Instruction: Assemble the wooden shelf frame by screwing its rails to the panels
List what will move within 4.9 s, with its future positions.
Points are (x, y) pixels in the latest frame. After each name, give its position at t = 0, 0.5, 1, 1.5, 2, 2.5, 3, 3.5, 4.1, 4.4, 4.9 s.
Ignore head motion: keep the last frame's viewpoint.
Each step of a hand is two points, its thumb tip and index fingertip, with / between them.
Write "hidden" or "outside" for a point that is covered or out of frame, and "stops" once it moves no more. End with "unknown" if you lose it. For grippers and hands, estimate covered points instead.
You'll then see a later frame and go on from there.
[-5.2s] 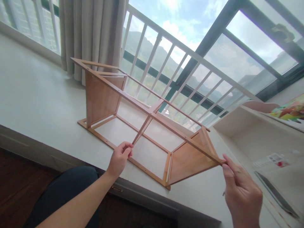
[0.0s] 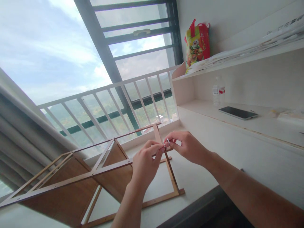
silver hex key: (168, 141) (163, 137) (161, 137) (160, 138) (162, 143) (159, 142) (160, 143) (162, 143) (159, 142) (158, 143) (162, 142)
right hand: (167, 143)/(165, 145) (162, 143)/(165, 147) (163, 140)/(160, 130) (159, 138)/(164, 144) (161, 148)/(159, 148) (156, 147)/(161, 146) (158, 147)/(157, 146) (160, 148)/(162, 145) (161, 146)/(159, 145) (159, 147)/(160, 146) (158, 145)/(162, 145)

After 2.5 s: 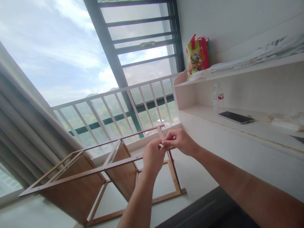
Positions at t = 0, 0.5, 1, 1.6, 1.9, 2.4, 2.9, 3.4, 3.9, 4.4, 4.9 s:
right hand: (162, 144)/(166, 144) (164, 144)/(162, 144) (165, 145)/(166, 143) (166, 143)/(164, 143) (164, 145)/(165, 144) (164, 143)/(167, 143) (168, 140)/(167, 143) (164, 137)/(162, 141) (168, 138)/(161, 142) (163, 141)/(165, 144) (169, 135)/(168, 142)

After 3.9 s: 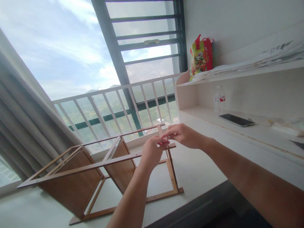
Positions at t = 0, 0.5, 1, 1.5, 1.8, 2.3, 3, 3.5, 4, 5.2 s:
left hand: (166, 143)/(169, 145) (163, 145)/(167, 147) (166, 144)/(169, 145) (167, 144)/(168, 147) (168, 144)/(169, 147) (171, 148)/(168, 145) (170, 151)/(170, 145) (171, 150)/(169, 146) (171, 150)/(170, 144) (173, 149)/(170, 147)
right hand: (169, 136)/(161, 140) (163, 139)/(165, 142) (170, 134)/(168, 141) (165, 135)/(166, 136) (166, 134)/(167, 136) (167, 137)/(166, 143) (165, 142)/(168, 145) (162, 143)/(168, 144) (165, 143)/(170, 140) (168, 145)/(170, 146)

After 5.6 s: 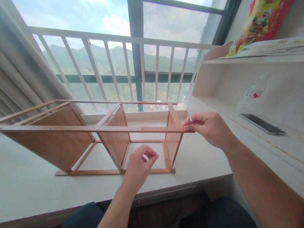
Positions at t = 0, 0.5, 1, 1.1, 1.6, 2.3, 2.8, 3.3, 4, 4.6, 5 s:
wooden shelf frame with panels: (113, 137) (114, 139) (111, 142) (111, 142) (116, 137) (121, 134) (120, 135) (119, 136) (120, 138) stops
silver hex key: (190, 119) (198, 119) (194, 121) (192, 120) (192, 119) (190, 115) (191, 117) (197, 107) (195, 115) (191, 113) (198, 113)
small metal screw: hidden hidden hidden hidden (186, 127) (183, 125) (182, 125) (187, 122) (180, 120) (178, 119) (187, 124)
left hand: (155, 155)/(154, 158) (167, 162)/(159, 171) (174, 180)/(158, 204) (175, 183)/(159, 208) (179, 146)/(171, 140) (182, 139)/(178, 131) (182, 139)/(176, 128) (179, 140)/(175, 124) (183, 142)/(182, 135) (174, 130)/(180, 136) (175, 128)/(181, 138)
right hand: (182, 128)/(185, 128) (185, 127)/(187, 126) (183, 128)/(187, 128) (183, 128)/(186, 127) (184, 126)/(188, 126) (181, 123)/(186, 123) (182, 124)/(185, 125) (186, 119)/(187, 120) (184, 117)/(185, 118) (181, 116)/(181, 117) (186, 120)/(188, 120)

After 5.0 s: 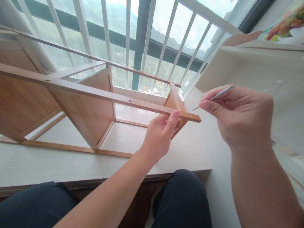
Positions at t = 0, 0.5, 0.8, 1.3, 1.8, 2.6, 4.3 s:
wooden shelf frame with panels: (89, 106) (88, 107) (84, 104) (77, 95) (76, 91) (58, 81) (198, 112)
silver hex key: (221, 93) (196, 98) (198, 94) hidden hidden hidden hidden
small metal screw: (196, 108) (185, 112) (187, 109) hidden hidden hidden (201, 97)
left hand: (176, 110)/(178, 126) (176, 110)/(177, 126) (175, 110)/(175, 126) (198, 92)/(193, 97) (197, 91)/(190, 97) (201, 92)/(208, 101) (207, 92)/(199, 87)
right hand: (197, 103)/(201, 103) (187, 110)/(189, 112) (185, 108)/(188, 111) (184, 107)/(185, 110) (181, 105)/(188, 113) (227, 84)/(196, 89) (204, 92)/(198, 108)

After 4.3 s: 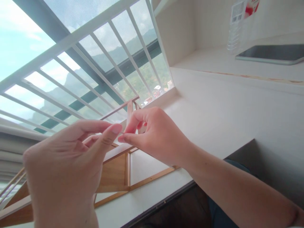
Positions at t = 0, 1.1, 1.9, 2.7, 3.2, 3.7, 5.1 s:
wooden shelf frame with panels: (112, 170) (95, 177) (97, 177) (97, 179) (98, 179) (100, 182) (99, 182)
left hand: (123, 123)/(115, 124) (118, 127)/(108, 136) (117, 128)/(118, 130) (121, 134)/(129, 131) (122, 126)/(110, 133) (120, 127)/(116, 140) (116, 130)/(110, 147)
right hand: (111, 137)/(132, 141) (108, 142)/(122, 141) (117, 140)/(117, 142) (113, 144)/(121, 142) (111, 142)/(118, 141) (110, 144)/(123, 140) (113, 141)/(120, 138)

